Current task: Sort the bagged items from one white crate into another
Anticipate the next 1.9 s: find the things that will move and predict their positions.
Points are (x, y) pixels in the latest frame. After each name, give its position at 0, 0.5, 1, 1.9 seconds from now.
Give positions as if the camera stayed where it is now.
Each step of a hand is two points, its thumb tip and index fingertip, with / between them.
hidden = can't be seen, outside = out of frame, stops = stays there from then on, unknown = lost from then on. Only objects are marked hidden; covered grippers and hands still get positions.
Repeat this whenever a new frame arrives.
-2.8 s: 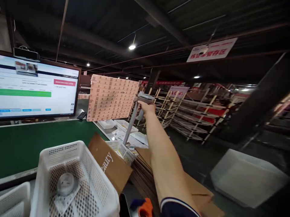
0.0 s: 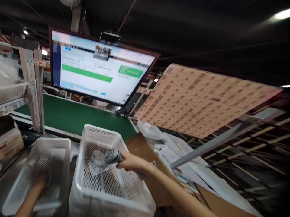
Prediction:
gray handheld barcode scanner: (113, 157) (107, 164) (111, 155) (116, 180)
small light-blue cylindrical container: (47, 178) (44, 176) (61, 171) (103, 158)
left hand: (48, 187)/(53, 177) (41, 186)/(44, 172) unknown
right hand: (118, 169)/(118, 161) (110, 177)/(109, 174) (113, 164)/(115, 162) (127, 194)/(112, 169)

